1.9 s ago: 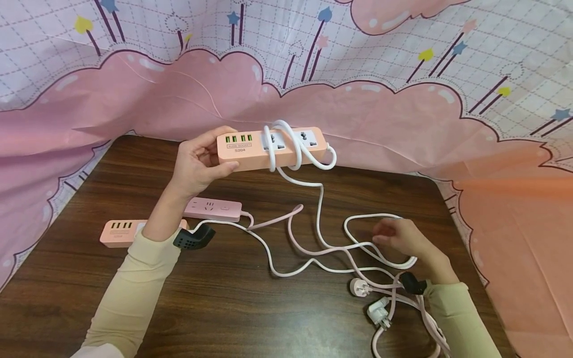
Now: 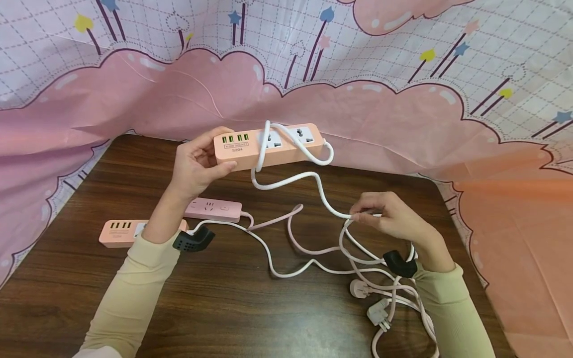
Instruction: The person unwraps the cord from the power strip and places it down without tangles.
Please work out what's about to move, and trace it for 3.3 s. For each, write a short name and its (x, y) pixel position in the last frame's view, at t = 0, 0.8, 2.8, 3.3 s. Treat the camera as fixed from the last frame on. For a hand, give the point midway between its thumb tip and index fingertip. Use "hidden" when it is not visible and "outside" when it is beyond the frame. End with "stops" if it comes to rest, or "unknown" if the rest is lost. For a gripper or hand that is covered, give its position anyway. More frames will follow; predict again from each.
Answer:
peach power strip with white cord: (269, 146) (264, 157) (165, 174) (162, 179)
left hand: (240, 149) (238, 158) (150, 175) (146, 181)
right hand: (355, 214) (442, 160) (448, 242) (429, 254)

